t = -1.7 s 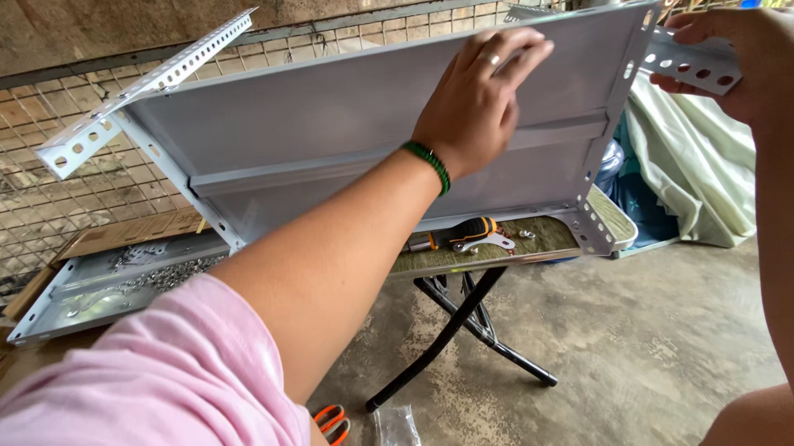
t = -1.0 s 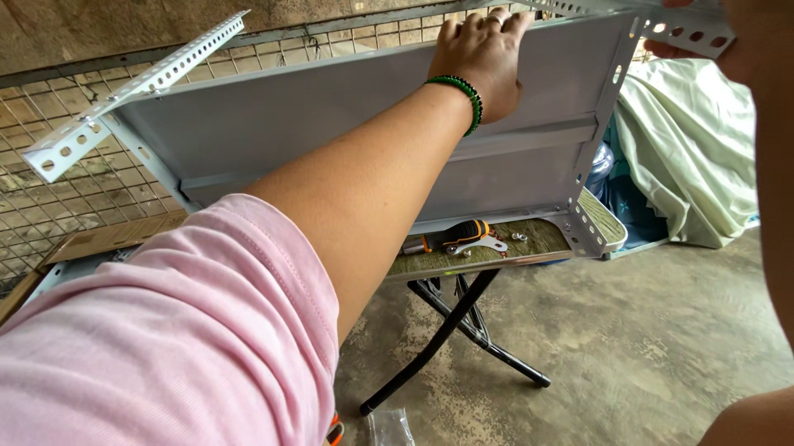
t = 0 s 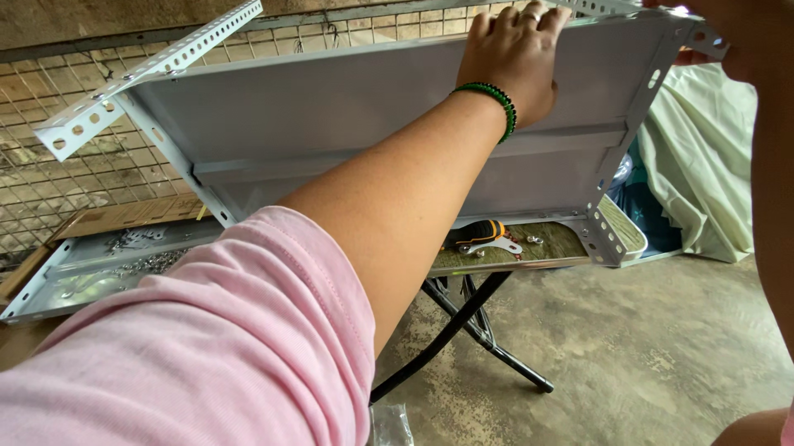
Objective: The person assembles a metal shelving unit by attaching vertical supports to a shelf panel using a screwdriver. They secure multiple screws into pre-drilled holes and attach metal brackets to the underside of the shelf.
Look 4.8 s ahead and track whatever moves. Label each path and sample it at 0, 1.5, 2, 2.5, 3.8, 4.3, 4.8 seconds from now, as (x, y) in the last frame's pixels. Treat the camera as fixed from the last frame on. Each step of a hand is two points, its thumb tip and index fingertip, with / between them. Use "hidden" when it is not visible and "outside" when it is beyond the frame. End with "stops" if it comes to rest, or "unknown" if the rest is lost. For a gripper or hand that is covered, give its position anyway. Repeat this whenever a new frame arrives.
white triangular corner bracket: (496, 244) (496, 244) (496, 244) (496, 244) (496, 244) (496, 244) (480, 240)
left hand: (537, 75)/(560, 4) (410, 219)/(436, 166) (413, 249)/(436, 204) (469, 259)/(479, 246) (465, 271)/(459, 251) (465, 265)/(472, 252) (474, 254)/(466, 252)
right hand: (674, 16)/outside (480, 233)/(474, 220) (545, 235)/(541, 220) (522, 248)/(522, 236) (540, 215)/(535, 213) (502, 239)/(507, 235) (498, 260)/(518, 257)

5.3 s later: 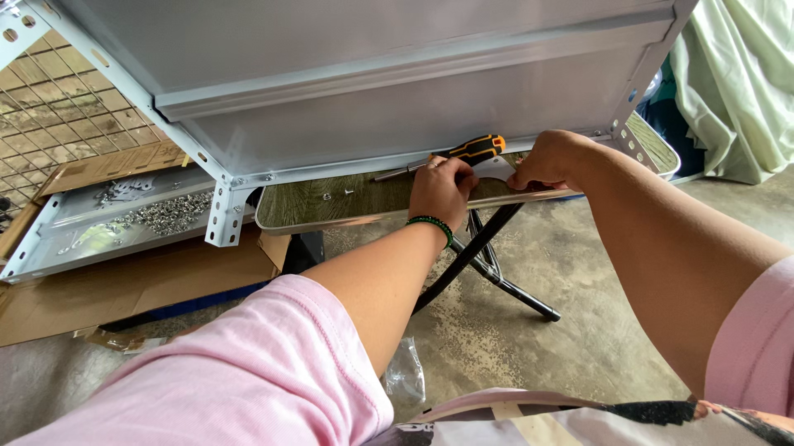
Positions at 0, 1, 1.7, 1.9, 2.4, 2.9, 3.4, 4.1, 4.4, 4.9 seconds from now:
white triangular corner bracket: (495, 167) (509, 147) (514, 144) (513, 146) (507, 145) (505, 152) (499, 149) (478, 135) (470, 137) (476, 150)
left hand: (474, 179)/(469, 176) (453, 175)/(454, 168) (451, 181)/(454, 156) (459, 173)/(456, 158) (468, 161)/(464, 158) (473, 167)/(464, 166) (464, 161)/(460, 162) (446, 156)/(445, 163) (442, 159)/(441, 165) (444, 149)/(443, 157)
right hand: (514, 191)/(533, 189) (525, 168)/(530, 173) (530, 168)/(535, 171) (531, 170)/(534, 174) (527, 172)/(530, 176) (523, 174)/(536, 180) (526, 172)/(528, 172) (533, 171)/(528, 166) (531, 168)/(525, 165) (530, 159)/(526, 155)

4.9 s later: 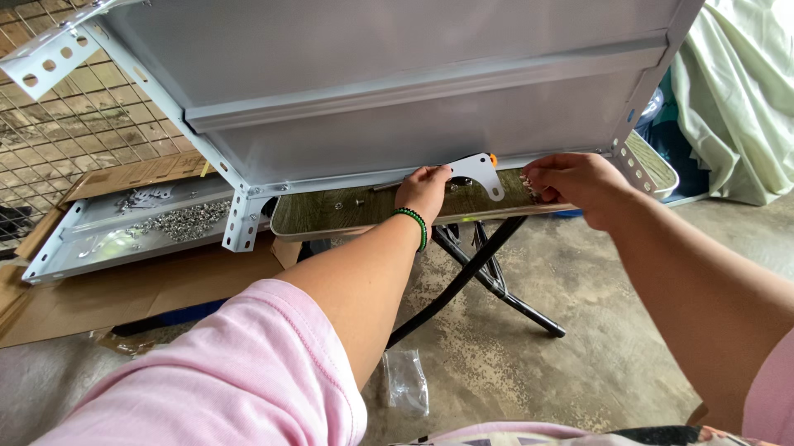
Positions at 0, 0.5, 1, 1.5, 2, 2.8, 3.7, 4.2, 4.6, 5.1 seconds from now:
white triangular corner bracket: (478, 170) (483, 185) (487, 183) (489, 177) (484, 180) (486, 176) outside outside outside outside
left hand: (449, 168)/(448, 175) (453, 175)/(452, 182) (458, 179)/(457, 183) (458, 175)/(455, 184) (457, 174)/(456, 184) (463, 164)/(456, 176) outside outside outside outside
right hand: (531, 178)/(527, 175) (501, 174)/(503, 177) (503, 184)/(501, 186) (504, 180)/(502, 184) (500, 185)/(499, 186) (504, 176)/(503, 179) outside outside outside outside

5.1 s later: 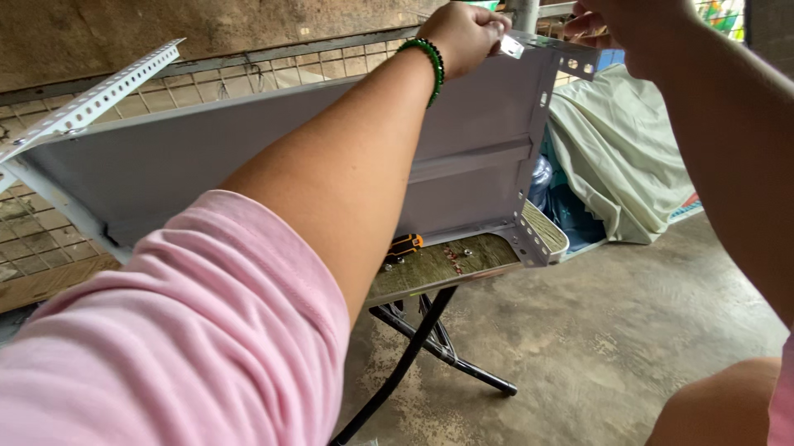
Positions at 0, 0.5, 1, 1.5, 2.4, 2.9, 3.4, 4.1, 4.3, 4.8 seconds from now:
white perforated angle post: (563, 56) (556, 44) (562, 47) (571, 37) (560, 49) (558, 49) (555, 50) (556, 46) (552, 46) (549, 51)
white triangular corner bracket: (510, 47) (518, 42) (532, 42) hidden hidden hidden hidden hidden hidden hidden
left hand: (502, 24)/(505, 34) (501, 35)/(510, 30) (479, 48)/(526, 30) (491, 50)/(517, 37) (499, 41)/(514, 39) (493, 39)/(510, 37) (491, 44)/(509, 36) (480, 47)/(513, 31) (483, 44)/(520, 21) (473, 62)/(517, 37)
right hand: (576, 14)/(578, 7) (568, 50)/(572, 34) (602, 51)/(598, 38) (619, 9)/(618, 9) (604, 54)/(590, 38) (601, 46)/(589, 42) (598, 51)/(585, 41) (588, 45)/(577, 37) (588, 45)/(579, 39) (582, 62)/(578, 46)

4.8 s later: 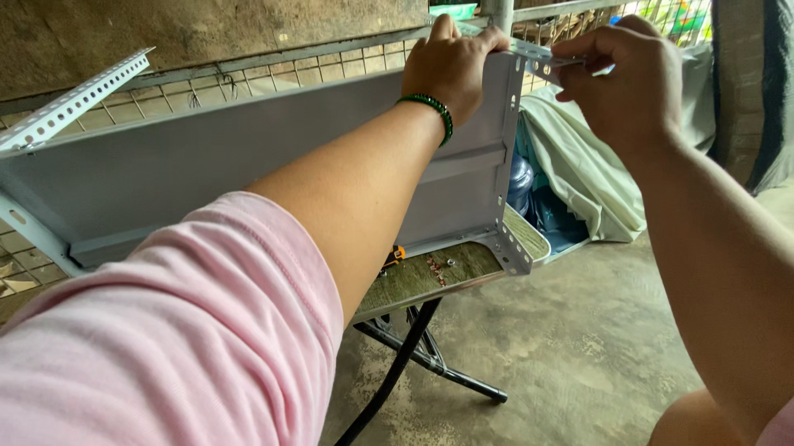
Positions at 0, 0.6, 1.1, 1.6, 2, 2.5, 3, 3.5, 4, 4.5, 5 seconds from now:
white perforated angle post: (531, 57) (536, 58) (550, 63) (550, 63) (550, 63) (550, 63) (549, 58) (542, 59) (536, 20) (537, 28) (583, 49)
left hand: (456, 68)/(499, 43) (466, 61)/(510, 44) (470, 63)/(511, 48) (469, 64)/(508, 44) (471, 62)/(509, 42) (473, 69)/(507, 42) (486, 56)/(513, 37) (506, 50)/(499, 42) (501, 53)/(504, 49) (493, 59)/(501, 56) (512, 47)/(511, 43)
right hand: (565, 68)/(560, 52) (564, 78)/(559, 55) (606, 25)/(585, 11) (564, 1)/outside (551, 4)/outside outside/(539, 5) (524, 17)/(525, 16) (523, 26)/(522, 25) (516, 13)/(514, 19) outside/(530, 5) (636, 3)/(608, 27)

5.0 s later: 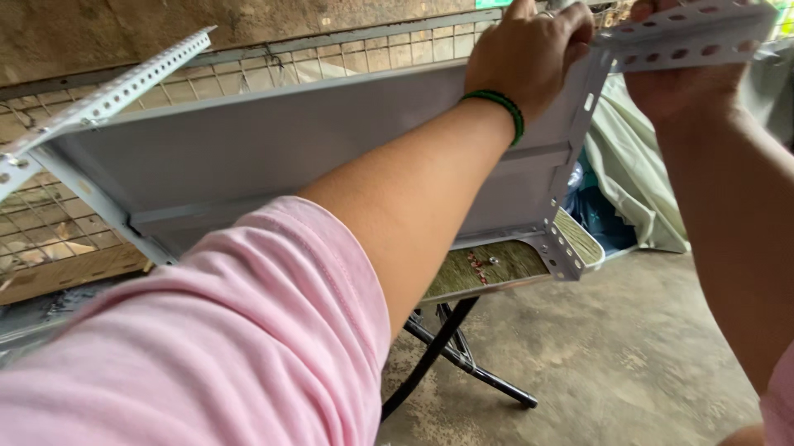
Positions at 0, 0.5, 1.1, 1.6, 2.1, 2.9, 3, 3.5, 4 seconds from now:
white perforated angle post: (658, 42) (646, 59) (648, 61) (646, 38) (640, 18) (614, 64) (606, 80) (590, 43) (594, 50)
left hand: (573, 38)/(572, 34) (565, 41)/outside (525, 50)/outside (546, 49)/(572, 25) (540, 47)/(581, 21) (506, 51)/(553, 21) (500, 52)/(569, 14) (487, 25)/(503, 3) (534, 33)/(526, 27)
right hand: outside/(687, 17) (678, 18)/(675, 26) (689, 28)/(685, 27) (691, 5)/(670, 23) outside/(677, 19) (636, 44)/(602, 82) (634, 59)/(606, 91) (598, 20)/(604, 54) (589, 29)/(592, 60)

